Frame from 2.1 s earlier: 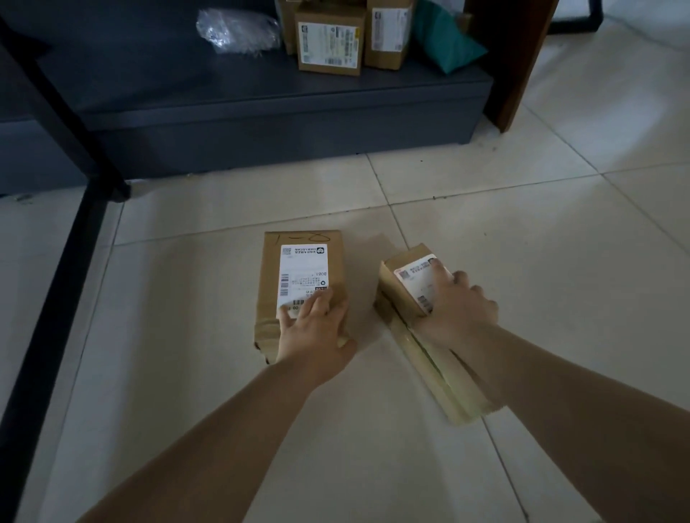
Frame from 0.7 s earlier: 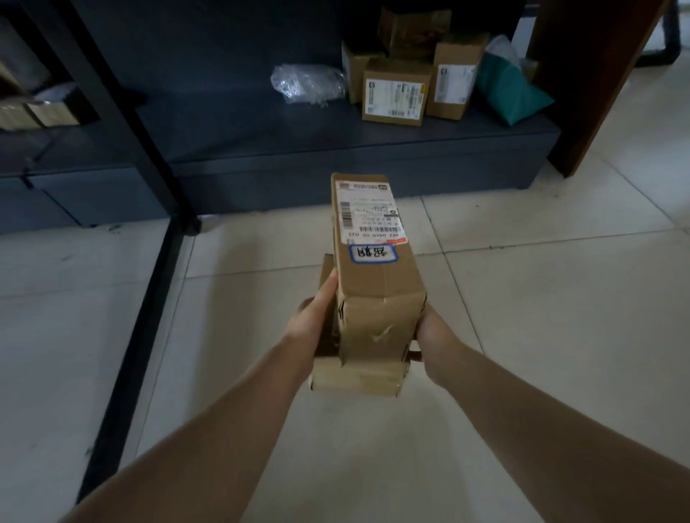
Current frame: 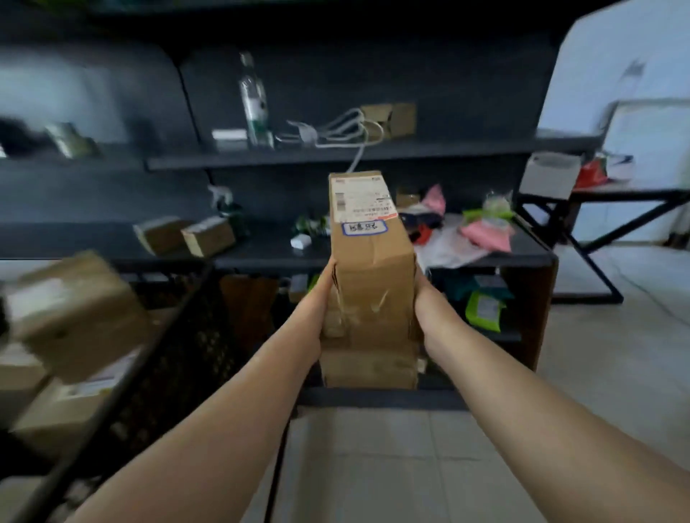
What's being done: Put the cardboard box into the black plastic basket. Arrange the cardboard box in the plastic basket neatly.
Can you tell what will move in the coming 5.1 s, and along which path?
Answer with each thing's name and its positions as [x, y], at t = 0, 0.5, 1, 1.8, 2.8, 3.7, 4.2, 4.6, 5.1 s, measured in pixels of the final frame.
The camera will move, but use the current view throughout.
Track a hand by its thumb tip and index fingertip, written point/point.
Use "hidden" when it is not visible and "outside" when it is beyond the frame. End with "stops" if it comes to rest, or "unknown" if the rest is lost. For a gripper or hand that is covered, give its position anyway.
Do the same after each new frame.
long narrow cardboard box with blue-bordered sticker: [370, 253] outside outside outside outside outside outside outside outside
flat cardboard box with white label: [369, 364] hidden outside outside outside outside outside outside outside
right hand: [403, 248]/[383, 287] outside outside outside outside outside outside outside outside

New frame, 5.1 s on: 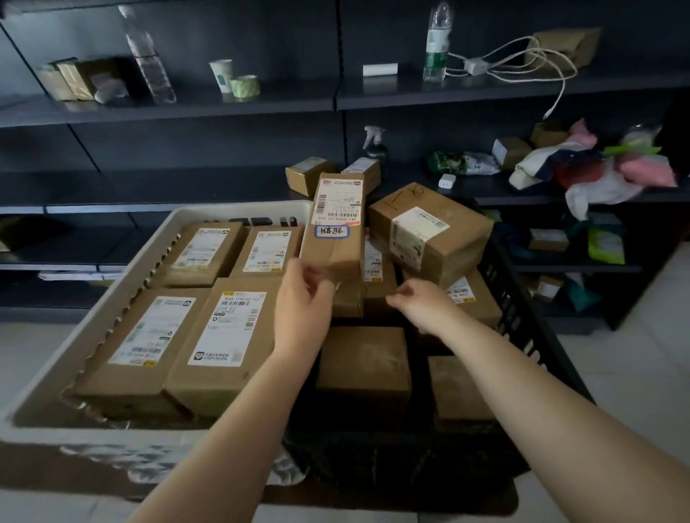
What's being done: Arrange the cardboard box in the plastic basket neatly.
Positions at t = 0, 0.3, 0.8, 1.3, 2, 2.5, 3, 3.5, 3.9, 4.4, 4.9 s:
cardboard box with long white label: [363, 367] [369, 369] [377, 390] [381, 391] [371, 377] [372, 385] stops
cardboard box with handwriting and small side label: [461, 390] [461, 390] [461, 390] [461, 390] [461, 390] [480, 393] [471, 396] [471, 396] [459, 391] [459, 378] [452, 381]
cardboard box with yellow-cornered label: [466, 299] [466, 299] [466, 299] [466, 299] [466, 299] [466, 299] [466, 299] [454, 287] stops
left hand: [326, 275]/[323, 264] [359, 338]/[326, 320] [357, 349]/[328, 337] [354, 351]/[343, 365] [359, 413]/[352, 401] [453, 361]/[437, 344] [449, 351]/[428, 327] [415, 330]/[406, 308] [437, 351]/[430, 350] [440, 330]/[425, 323] [421, 356]/[416, 349]
right hand: [382, 293]/[392, 290] [366, 337]/[397, 320] [382, 340]/[402, 347] [394, 342]/[406, 364] [393, 413]/[390, 405] [468, 357]/[459, 324] [435, 370]/[446, 328] [439, 342]/[439, 298] [469, 412]/[431, 335] [447, 357]/[439, 312] [444, 365]/[435, 356]

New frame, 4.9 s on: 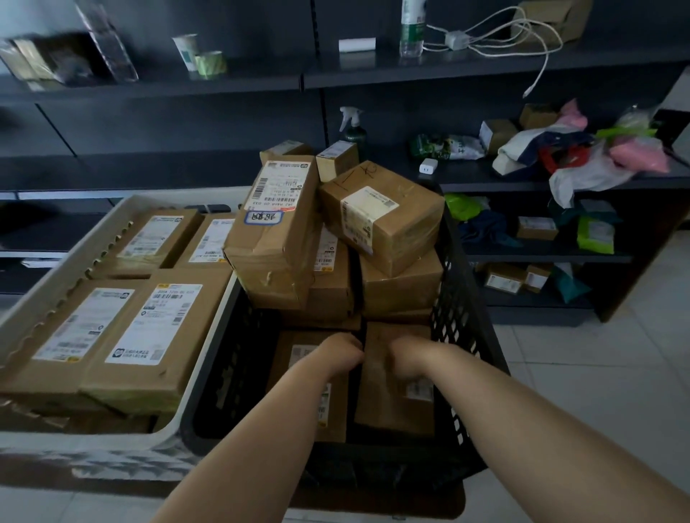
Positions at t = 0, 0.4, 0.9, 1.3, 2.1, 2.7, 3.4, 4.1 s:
long narrow cardboard box with blue-bordered sticker: [274, 224] [274, 224] [274, 224] [274, 224] [276, 218] [268, 285] [303, 346] [305, 322]
flat cardboard box with white label: [277, 294] [277, 294] [277, 294] [277, 294] [279, 291] [278, 374] hidden hidden
cardboard box with handwriting and wraparound label: [381, 216] [374, 212] [391, 250] [402, 329] [380, 368] stops
left hand: [365, 353]/[365, 345] [364, 225]/[346, 224] [383, 268]/[352, 245] [388, 352]/[359, 311] [240, 237]/[217, 223] [218, 301]/[213, 312] [225, 306]/[234, 308] [275, 371]/[280, 337]
right hand: [391, 362]/[386, 353] [390, 196]/[418, 165] [384, 270]/[428, 243] [388, 359]/[445, 300] [246, 257]/[281, 223] [249, 289]/[275, 287] [261, 304]/[316, 291] [262, 389]/[296, 328]

